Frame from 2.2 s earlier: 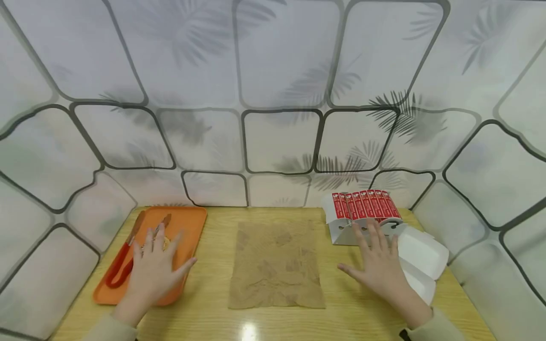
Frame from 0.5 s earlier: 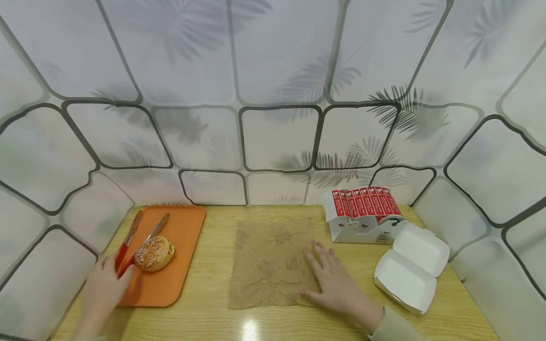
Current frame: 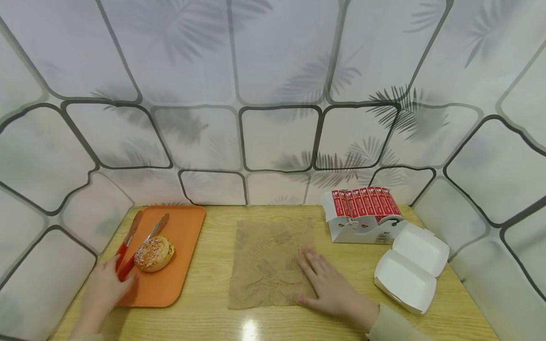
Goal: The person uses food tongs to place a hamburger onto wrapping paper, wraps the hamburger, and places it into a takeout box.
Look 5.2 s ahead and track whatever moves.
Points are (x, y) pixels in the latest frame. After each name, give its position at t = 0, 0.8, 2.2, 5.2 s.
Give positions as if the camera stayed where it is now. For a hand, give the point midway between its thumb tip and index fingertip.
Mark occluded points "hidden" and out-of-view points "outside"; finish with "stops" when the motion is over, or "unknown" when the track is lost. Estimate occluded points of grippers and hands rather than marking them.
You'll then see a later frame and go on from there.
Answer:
red-handled metal tongs: (132, 250) (132, 248) (117, 248) hidden
left hand: (126, 263) (125, 264) (100, 264) unknown

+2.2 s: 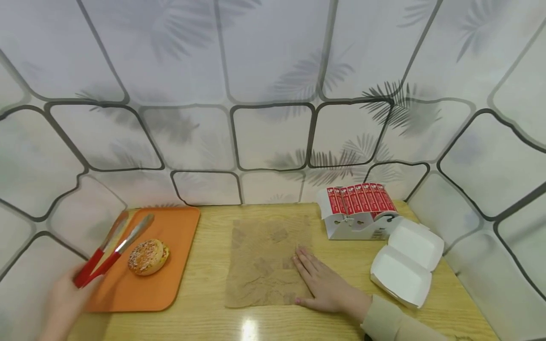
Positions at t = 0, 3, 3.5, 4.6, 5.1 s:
red-handled metal tongs: (108, 254) hidden (131, 277) (184, 247) (210, 251)
sesame bun hamburger: (148, 258) hidden (163, 243) (214, 223) (241, 230)

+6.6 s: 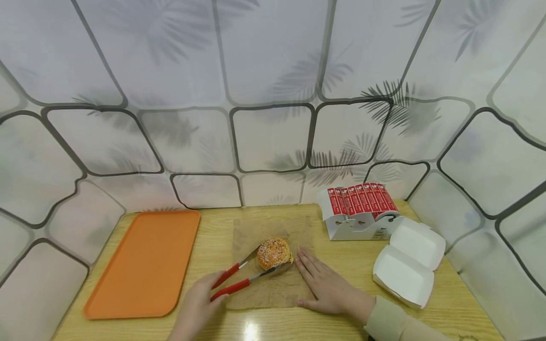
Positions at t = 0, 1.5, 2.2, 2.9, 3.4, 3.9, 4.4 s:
red-handled metal tongs: (242, 276) (222, 259) (191, 256) (169, 257) (155, 261) (147, 266) (146, 270)
left hand: (229, 283) (207, 267) (178, 265) (156, 269) (141, 275) (134, 280) (133, 284)

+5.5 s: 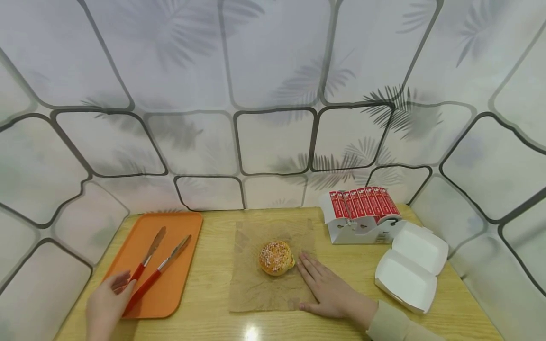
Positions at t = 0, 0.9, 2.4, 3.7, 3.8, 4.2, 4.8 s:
left hand: (134, 276) (170, 258) (226, 236) (241, 231) (242, 231) (246, 229) (266, 239)

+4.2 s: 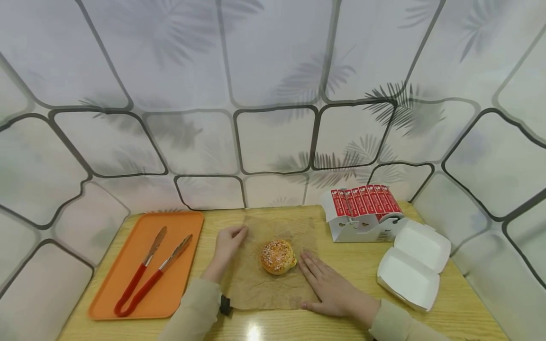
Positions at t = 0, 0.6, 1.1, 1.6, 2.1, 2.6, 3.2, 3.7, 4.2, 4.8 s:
brown wrapping paper: (277, 276) (280, 277) (285, 277) (287, 277) (287, 275) (289, 272) (292, 269) (287, 257) (283, 256) (282, 258)
left hand: (247, 228) (268, 238) (279, 253) (279, 261) (279, 260) unknown
right hand: (298, 281) (298, 280) (298, 280) (299, 280) (307, 279) (315, 290) (313, 276) (299, 253) (284, 240) (278, 239)

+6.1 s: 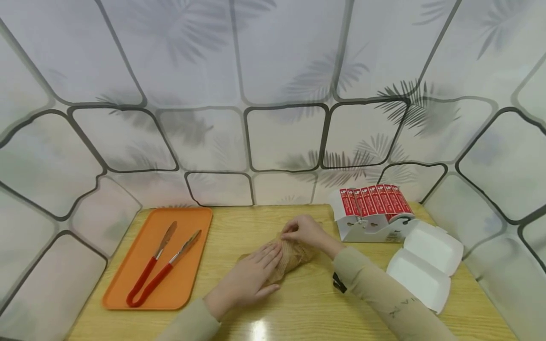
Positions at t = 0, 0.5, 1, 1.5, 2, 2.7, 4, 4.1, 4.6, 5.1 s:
brown wrapping paper: (289, 256) (290, 256) (290, 255) (291, 250) (294, 248) (293, 248) (290, 249) (290, 250) (283, 259) (278, 264)
right hand: (281, 237) (281, 236) (283, 233) (305, 227) (323, 233) (323, 233) (301, 222) (297, 224) (283, 236) (279, 244)

